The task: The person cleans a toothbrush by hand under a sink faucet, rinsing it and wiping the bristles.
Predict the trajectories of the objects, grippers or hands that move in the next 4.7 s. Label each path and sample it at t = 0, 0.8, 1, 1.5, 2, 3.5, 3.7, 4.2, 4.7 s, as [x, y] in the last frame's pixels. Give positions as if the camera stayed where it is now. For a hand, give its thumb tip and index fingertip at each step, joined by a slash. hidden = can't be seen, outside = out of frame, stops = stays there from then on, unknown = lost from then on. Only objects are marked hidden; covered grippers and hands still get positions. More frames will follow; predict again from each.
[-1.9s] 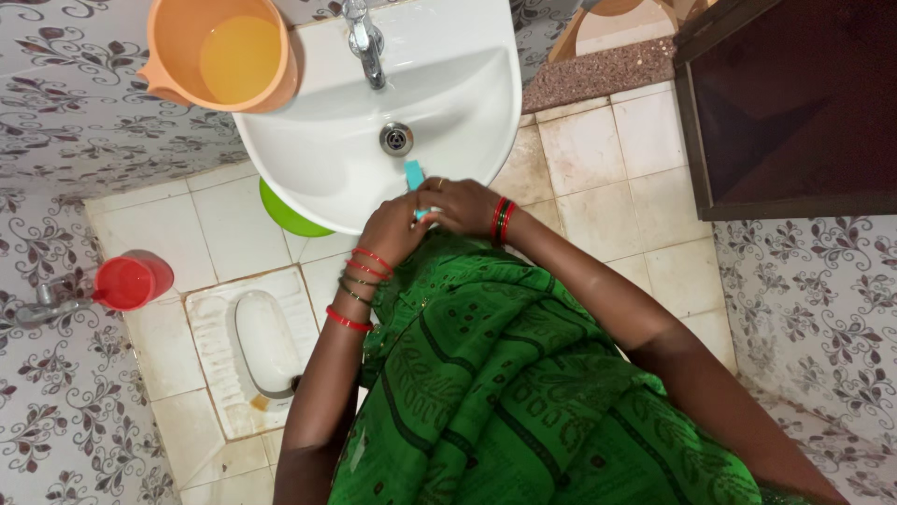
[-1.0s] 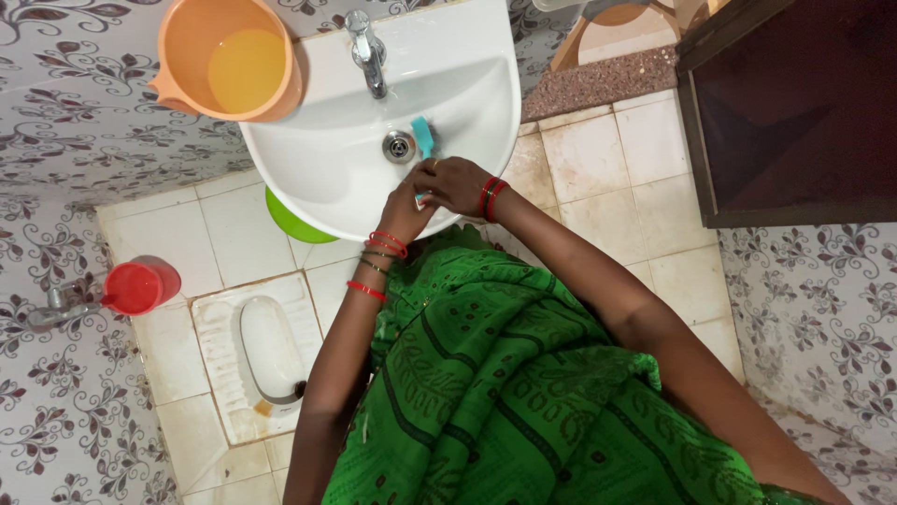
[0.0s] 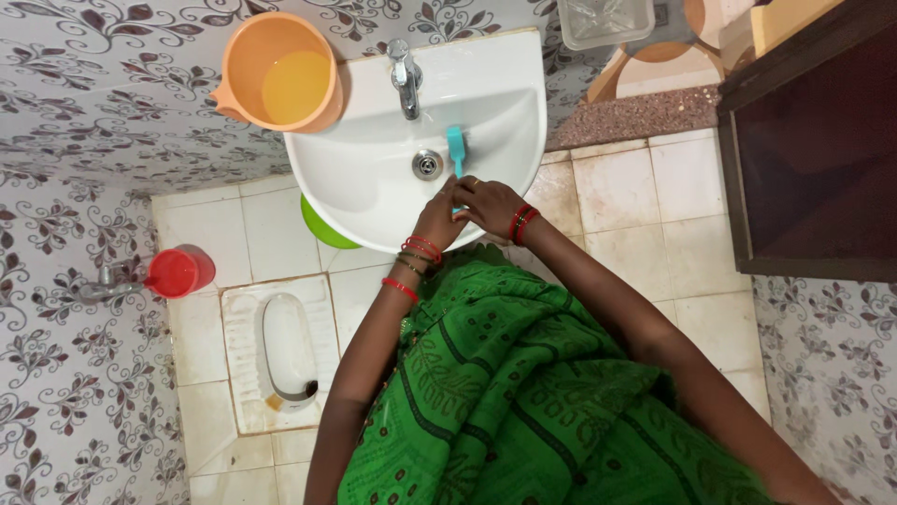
turquoise scrub brush: [458, 166] [457, 207] [446, 198] [439, 203] [449, 216] [429, 199] [427, 205] [438, 212] [454, 192]
left hand: [470, 215]/[459, 178] [467, 248]/[461, 229] [458, 236]/[451, 222] [450, 241]/[447, 231] [460, 251]/[458, 231] [436, 235]/[439, 213] [433, 235]/[435, 218] [450, 245]/[448, 219] [455, 234]/[451, 221]
right hand: [456, 220]/[457, 205] [463, 250]/[465, 234] [460, 246]/[462, 226] [454, 245]/[455, 228] [466, 252]/[460, 236] [446, 237]/[439, 227] [444, 240]/[441, 230] [458, 254]/[454, 240] [457, 240]/[454, 226]

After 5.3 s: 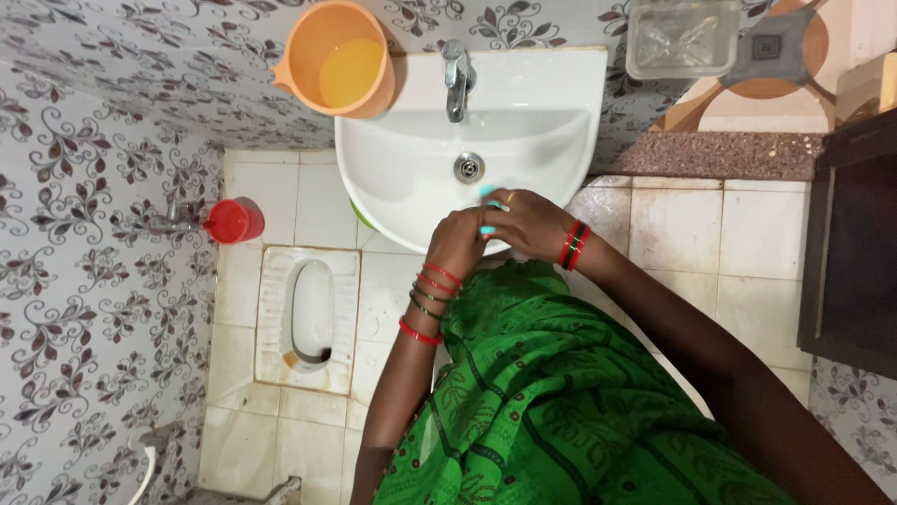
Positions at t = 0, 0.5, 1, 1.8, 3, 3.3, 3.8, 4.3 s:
turquoise scrub brush: [488, 195] [497, 95] [501, 81] [529, 126] [566, 88] [564, 131] stops
left hand: [488, 235]/[498, 216] [489, 159]/[498, 133] [498, 126]/[510, 118] [528, 178]/[536, 163] [553, 143]/[563, 133] [552, 179]/[561, 174] [564, 195]/[579, 156] [548, 184]/[564, 163]
right hand: [489, 241]/[481, 224] [490, 172]/[482, 153] [498, 149]/[499, 132] [532, 190]/[535, 178] [549, 156]/[554, 143] [547, 206]/[550, 188] [562, 191]/[562, 180] [545, 199]/[554, 188]

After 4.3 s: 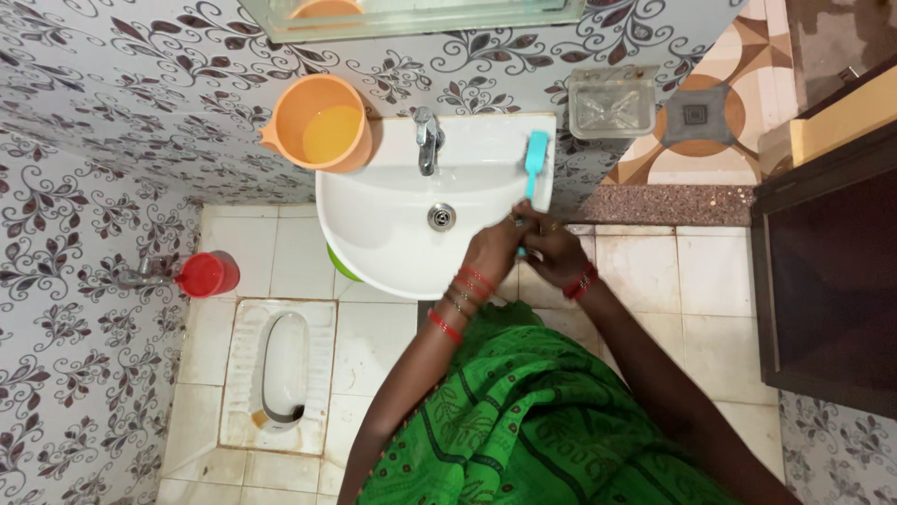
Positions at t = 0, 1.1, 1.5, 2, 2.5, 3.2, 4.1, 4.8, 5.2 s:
turquoise scrub brush: [531, 185] [493, 191] [479, 157] [455, 153] [445, 164] [403, 269] [467, 252] [383, 275] [459, 253]
left hand: [522, 237]/[535, 218] [488, 247]/[498, 222] [479, 216]/[484, 193] [459, 210]/[467, 189] [456, 220]/[460, 193] [439, 301]/[433, 286] [452, 301]/[458, 282] [431, 282]/[425, 274] [449, 297]/[450, 282]
right hand: [520, 250]/[527, 240] [490, 259]/[486, 244] [478, 226]/[478, 211] [462, 223]/[464, 211] [458, 235]/[456, 220] [445, 310]/[436, 297] [448, 303]/[444, 291] [433, 289]/[427, 280] [435, 304]/[432, 294]

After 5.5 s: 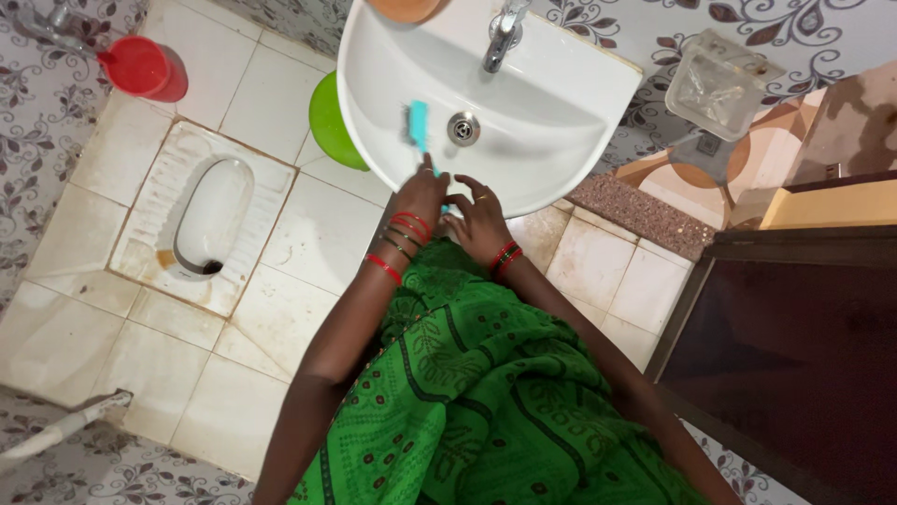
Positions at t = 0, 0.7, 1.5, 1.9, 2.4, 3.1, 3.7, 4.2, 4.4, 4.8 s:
turquoise scrub brush: [423, 150] [497, 166] [413, 152] [477, 174] [500, 179] [447, 170] [418, 151] [451, 163] [427, 151] [415, 138]
left hand: [445, 204]/[450, 184] [470, 206]/[484, 179] [442, 220]/[437, 197] [456, 225]/[461, 202] [461, 215]/[469, 193] [451, 218]/[448, 200] [431, 218]/[433, 196] [446, 207]/[456, 185] [438, 202]/[443, 185] [417, 194]/[424, 180]
right hand: [448, 219]/[447, 201] [461, 214]/[465, 197] [445, 222]/[444, 203] [452, 220]/[450, 206] [454, 215]/[456, 199] [452, 220]/[452, 204] [442, 220]/[442, 204] [442, 206]/[448, 197] [438, 205]/[442, 194] [427, 210]/[425, 187]

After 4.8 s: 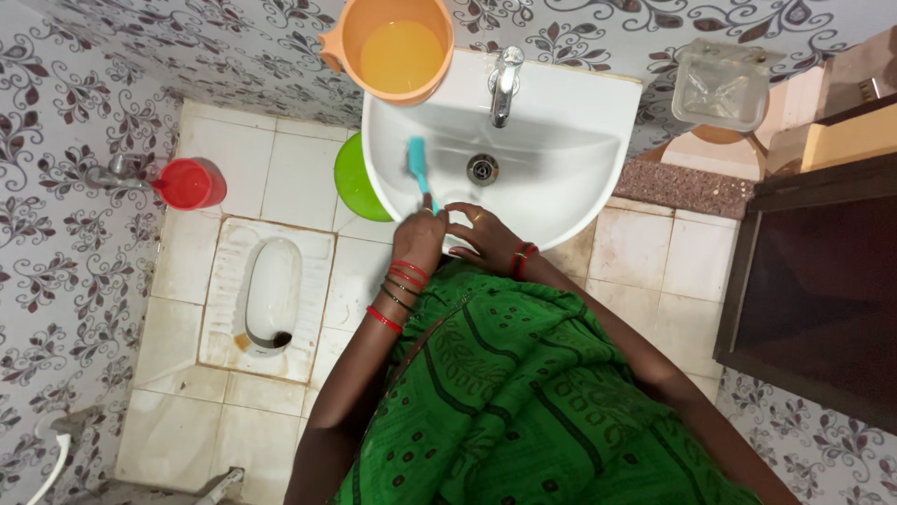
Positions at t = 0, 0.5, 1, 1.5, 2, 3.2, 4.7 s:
turquoise scrub brush: [425, 187] [461, 191] [513, 202] [496, 187] [478, 199] [526, 217] [501, 201]
left hand: [439, 234]/[442, 221] [445, 228]/[454, 213] [476, 233]/[483, 221] [474, 224]/[483, 205] [468, 238]/[473, 219] [472, 240]/[477, 231] [474, 240]/[478, 226]
right hand: [452, 250]/[444, 229] [448, 242]/[442, 221] [474, 232]/[469, 229] [481, 233]/[472, 218] [472, 240]/[466, 232] [470, 249]/[474, 236] [473, 251]/[476, 233]

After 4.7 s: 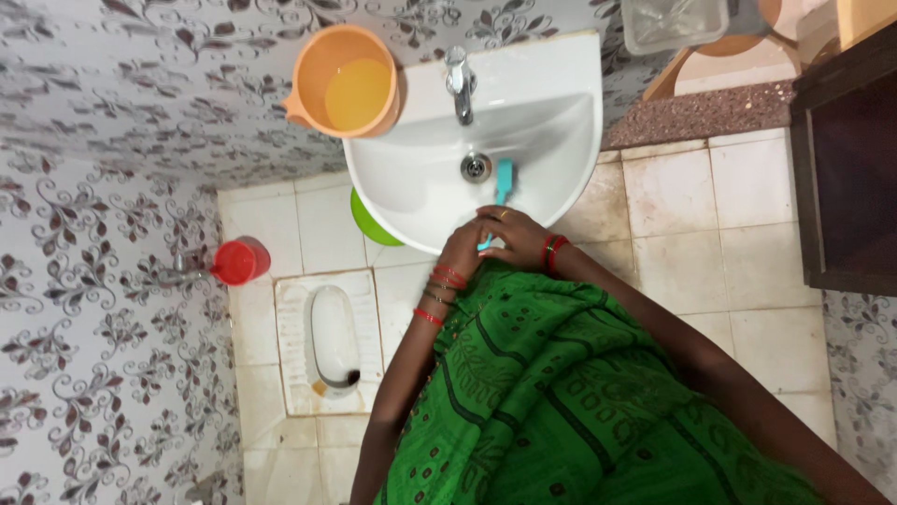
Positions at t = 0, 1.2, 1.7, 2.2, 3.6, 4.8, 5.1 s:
turquoise scrub brush: [500, 199] [506, 125] [520, 135] [528, 131] [562, 115] [519, 96] [489, 94]
left hand: [487, 244]/[487, 229] [501, 171]/[509, 148] [514, 187]/[529, 147] [522, 185]/[534, 147] [562, 177]/[563, 132] [521, 159]/[524, 123] [496, 138]/[502, 112]
right hand: [484, 255]/[483, 238] [505, 189]/[503, 143] [516, 202]/[517, 166] [520, 198]/[525, 164] [546, 178]/[555, 150] [515, 173]/[521, 142] [502, 158]/[507, 131]

